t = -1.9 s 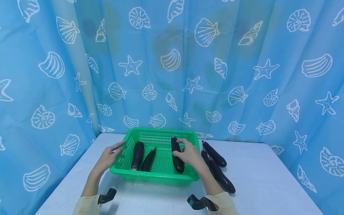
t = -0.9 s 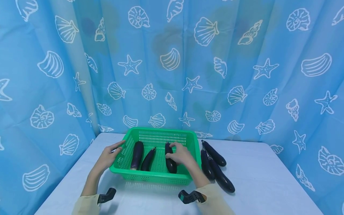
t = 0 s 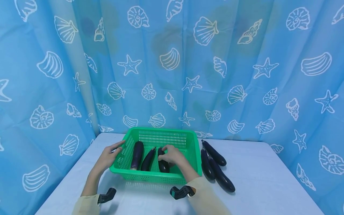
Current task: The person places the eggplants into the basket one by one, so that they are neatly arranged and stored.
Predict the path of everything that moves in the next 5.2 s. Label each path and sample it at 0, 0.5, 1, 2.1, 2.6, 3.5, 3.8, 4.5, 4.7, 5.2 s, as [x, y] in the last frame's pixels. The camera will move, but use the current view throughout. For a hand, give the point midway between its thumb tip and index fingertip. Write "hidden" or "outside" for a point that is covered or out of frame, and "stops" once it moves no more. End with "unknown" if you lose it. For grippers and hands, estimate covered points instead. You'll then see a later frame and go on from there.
dark purple eggplant: [163, 161] [153, 161] [154, 161] [155, 161] stops
right hand: [163, 152] [161, 156] [160, 159] [161, 163] [163, 163] [171, 162] [174, 159] [186, 151] [189, 151] [196, 151]

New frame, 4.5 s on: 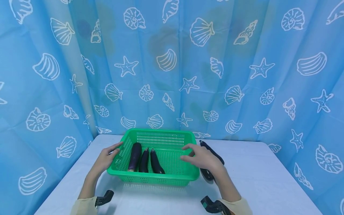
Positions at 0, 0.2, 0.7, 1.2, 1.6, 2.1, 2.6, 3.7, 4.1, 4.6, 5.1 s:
right hand: [183, 152] [187, 152] [193, 151] [200, 154] [204, 155] [209, 156] [213, 155] [219, 152] [219, 153] stops

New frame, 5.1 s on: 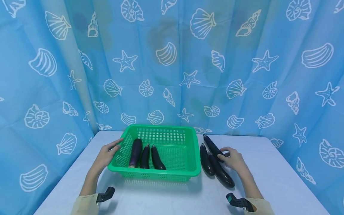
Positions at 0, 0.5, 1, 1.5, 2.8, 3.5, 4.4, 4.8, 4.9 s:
dark purple eggplant: [214, 149] [216, 151] [224, 157] [222, 157] [227, 160] [229, 160] [229, 161] [227, 160] [226, 159]
right hand: [221, 151] [224, 153] [231, 158] [228, 156] [228, 153] stops

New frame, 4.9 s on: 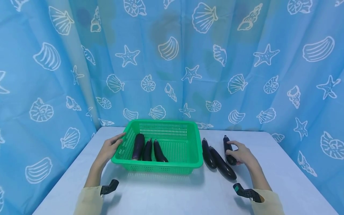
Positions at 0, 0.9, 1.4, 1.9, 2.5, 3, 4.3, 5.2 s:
dark purple eggplant: [229, 150] [227, 145] [223, 144] [221, 143] [215, 142] [212, 140] [196, 135] [189, 138]
right hand: [228, 146] [226, 140] [224, 139] [220, 138] [215, 137] [212, 135] [196, 130] [188, 133]

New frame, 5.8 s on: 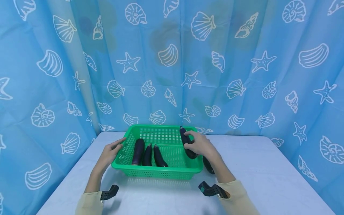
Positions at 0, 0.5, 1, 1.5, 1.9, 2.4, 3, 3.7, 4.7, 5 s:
dark purple eggplant: [188, 143] [183, 147] [179, 150] [175, 155] [172, 156] [168, 157] [164, 157] [162, 158] [163, 157] [169, 158]
right hand: [186, 138] [182, 141] [178, 145] [174, 149] [171, 151] [168, 153] [166, 154] [164, 156] [168, 155] [171, 154]

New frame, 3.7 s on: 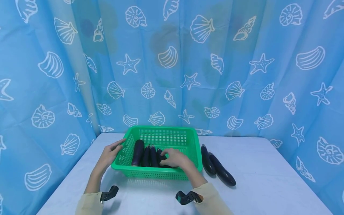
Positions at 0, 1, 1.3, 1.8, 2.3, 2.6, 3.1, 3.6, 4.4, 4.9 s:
dark purple eggplant: [162, 159] [163, 158] [169, 158] stops
right hand: [164, 157] [167, 156] [170, 154] [175, 150] [183, 146] [187, 145] [193, 145] [198, 147] [206, 148] [206, 149]

